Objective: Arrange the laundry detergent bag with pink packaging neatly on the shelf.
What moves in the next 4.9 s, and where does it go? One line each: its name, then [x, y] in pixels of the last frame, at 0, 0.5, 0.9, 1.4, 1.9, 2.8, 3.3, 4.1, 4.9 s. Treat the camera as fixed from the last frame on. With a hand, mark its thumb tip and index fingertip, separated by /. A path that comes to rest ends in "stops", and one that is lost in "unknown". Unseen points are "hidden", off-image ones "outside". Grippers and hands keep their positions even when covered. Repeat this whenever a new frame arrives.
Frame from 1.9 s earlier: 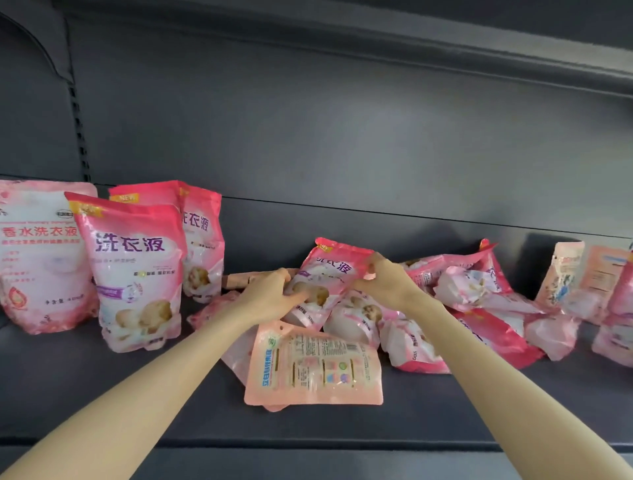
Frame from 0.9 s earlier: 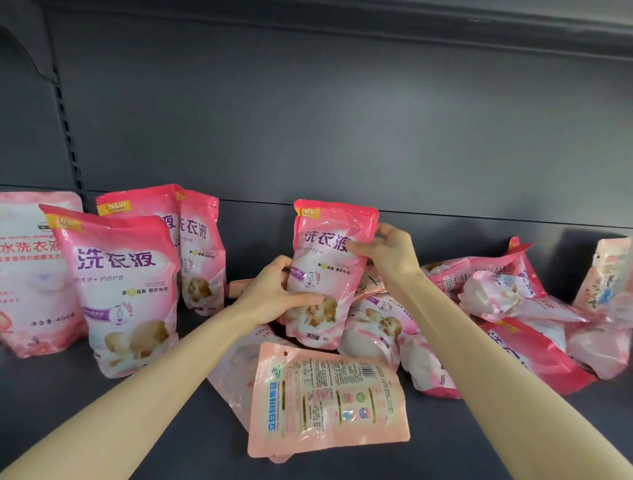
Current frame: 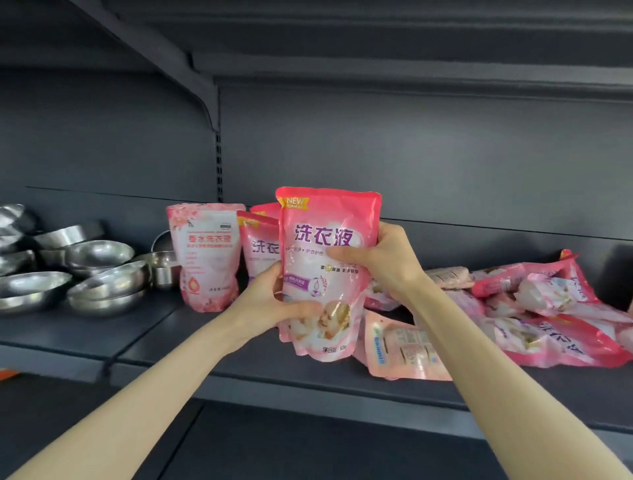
bright pink detergent bag with baby picture: [325, 271] [213, 280] [208, 279] [208, 280] [208, 280] [208, 280] [208, 280] hidden hidden
small peach detergent pouch: [405, 351] [405, 351] [405, 351] [405, 351] [405, 351] [417, 353] [461, 299] [477, 264] [630, 259]
small peach detergent pouch: [447, 278] [447, 278] [447, 278] [447, 278] [447, 278] [447, 278] [441, 277] [431, 276] [559, 260]
left hand: [329, 315]/[315, 266] [204, 318]/[209, 283] [201, 315]/[204, 282] [194, 308]/[175, 311] [363, 322]/[355, 310] [403, 343]/[399, 305] [451, 283]/[449, 247] [440, 282]/[397, 269] [559, 254]/[558, 250]
right hand: [331, 256]/[339, 239] [220, 267]/[235, 264] [215, 270]/[224, 257] [258, 283]/[267, 270] [430, 317]/[432, 308] [428, 354]/[408, 312] [465, 312]/[456, 299] [472, 274]/[478, 266] [608, 271]/[605, 260]

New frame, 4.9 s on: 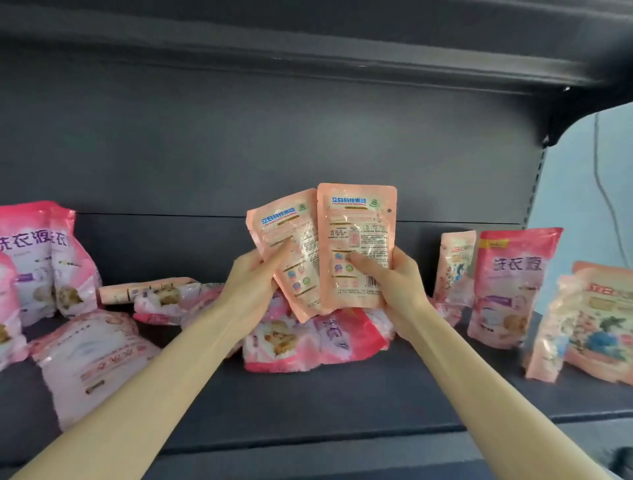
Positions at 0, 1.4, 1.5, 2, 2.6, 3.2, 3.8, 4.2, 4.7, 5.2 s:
small peach detergent pouch: [356, 245] [632, 338] [620, 336] [568, 326] [569, 328] [571, 333] stops
small peach detergent pouch: [292, 252] [492, 327] [485, 326] [466, 320] [471, 321] [489, 327] [485, 334] stops
left hand: [294, 246]/[298, 240] [516, 346]/[502, 322] [510, 343]/[495, 321] [495, 338]/[475, 314] [505, 355]/[484, 318] [559, 380]/[518, 361] [533, 367]/[492, 334] [362, 328]/[350, 293] [286, 290]/[284, 272] [316, 271]/[310, 250]
right hand: [348, 259]/[355, 246] outside [629, 353]/[631, 338] [586, 347]/[581, 326] [605, 366]/[596, 340] outside [630, 368]/[596, 342] [430, 319]/[418, 292] [337, 282]/[346, 266] [342, 258]/[370, 247]

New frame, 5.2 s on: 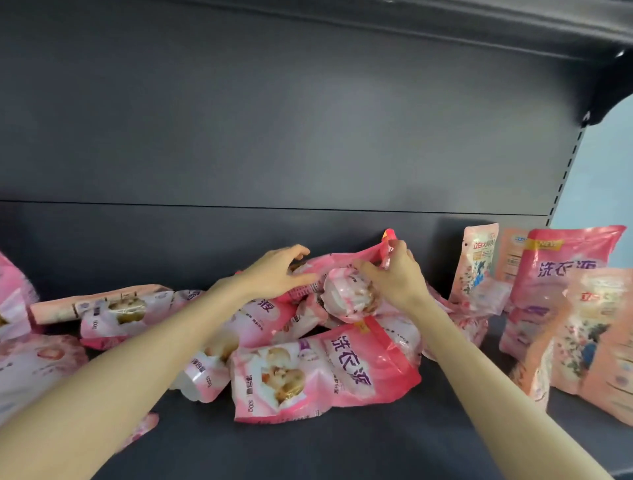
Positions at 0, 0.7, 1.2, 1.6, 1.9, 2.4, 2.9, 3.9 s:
bright pink detergent bag with baby picture: [331, 267] [295, 239] [266, 243] [239, 260] [224, 289] [183, 285] [96, 279] outside
left hand: [319, 276]/[310, 249] [271, 235]/[273, 240] [230, 257]/[239, 254] [237, 295]/[244, 271] [236, 312]/[209, 291] [160, 330]/[161, 293] [73, 329]/[70, 279] outside
right hand: [352, 259]/[384, 245] [316, 213]/[332, 195] [270, 216]/[304, 191] [234, 214]/[287, 178] [178, 224]/[224, 239] [181, 221]/[173, 229] [86, 282]/[112, 262] outside

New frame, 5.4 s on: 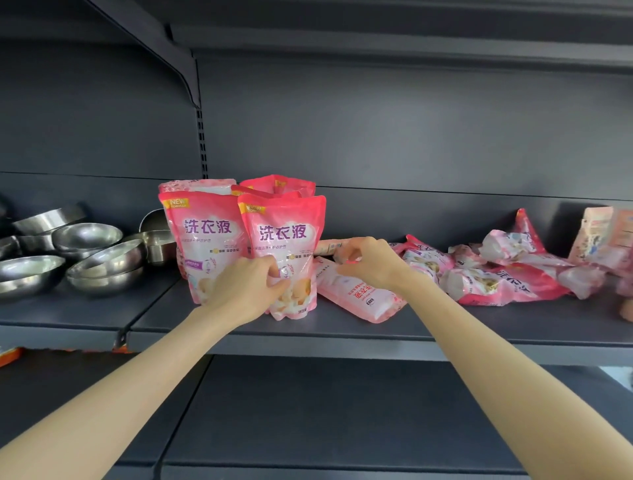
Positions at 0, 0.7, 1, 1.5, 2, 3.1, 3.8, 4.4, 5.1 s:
pale pink floral detergent bag: [358, 292] [355, 289] [372, 294] [399, 256] [376, 248] [331, 236] stops
bright pink detergent bag with baby picture: [425, 259] [425, 259] [425, 259] [425, 259] [425, 259] [425, 259] [425, 259] [421, 268] [437, 245]
left hand: [287, 273]/[275, 273] [379, 308]/[361, 291] [390, 314]/[378, 305] [407, 263]/[392, 233] [390, 250]/[380, 229] [332, 259]/[304, 236] [395, 254]/[390, 244] [434, 241]/[410, 248] [436, 215]/[434, 208]
right hand: [338, 265]/[344, 262] [386, 304]/[401, 295] [403, 305]/[410, 291] [432, 221]/[421, 194] [399, 240]/[395, 229] [348, 239]/[348, 227] [417, 237]/[415, 232] [433, 253]/[439, 250] [445, 228]/[450, 220]

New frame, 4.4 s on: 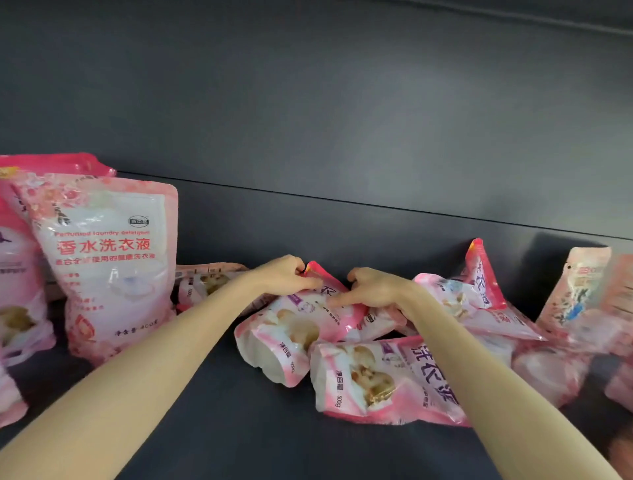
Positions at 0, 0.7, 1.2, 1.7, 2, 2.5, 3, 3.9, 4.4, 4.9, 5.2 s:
bright pink detergent bag with baby picture: [297, 327] [313, 298] [328, 255] [339, 230] [336, 241] [336, 243] [334, 251] [331, 249] [307, 233] stops
bright pink detergent bag with baby picture: [213, 289] [213, 289] [213, 289] [213, 289] [213, 289] [213, 289] [213, 289] [213, 289] [213, 289] [255, 289] [264, 275]
left hand: [329, 283]/[301, 287] [330, 242]/[329, 231] [318, 192]/[313, 181] [323, 252]/[326, 230] [320, 256]/[320, 234] [323, 255]/[314, 233] [323, 262]/[317, 232] [309, 267]/[301, 260] [292, 320]/[293, 297] [277, 268]/[247, 288] [279, 229]/[277, 244]
right hand: [324, 302]/[345, 293] [342, 265]/[352, 252] [342, 239]/[345, 224] [348, 204]/[358, 203] [343, 225]/[353, 222] [331, 261]/[349, 238] [332, 271]/[352, 247] [323, 274]/[344, 256] [326, 289]/[334, 272] [294, 302]/[294, 285] [306, 260]/[309, 263]

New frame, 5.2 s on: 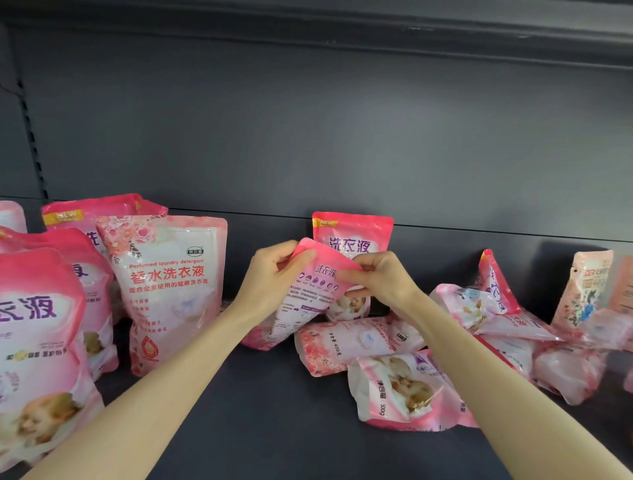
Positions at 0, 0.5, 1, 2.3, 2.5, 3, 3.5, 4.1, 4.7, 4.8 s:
bright pink detergent bag with baby picture: [305, 292] [329, 263] [410, 252] [579, 388] [569, 375] [574, 370] [570, 381] stops
left hand: [316, 251]/[313, 264] [320, 303]/[322, 262] [409, 293]/[406, 250] outside/[547, 397] [580, 462]/[542, 388] [599, 465]/[548, 384] [584, 455]/[537, 412] [348, 419]/[330, 371] [271, 332]/[276, 307] [270, 323]/[273, 303]
right hand: [336, 277]/[340, 279] [356, 219]/[360, 220] [426, 253]/[424, 234] [599, 423]/[595, 360] [583, 406]/[581, 347] [600, 398]/[604, 346] outside [424, 400]/[414, 368] [295, 316]/[300, 299] [296, 318]/[299, 300]

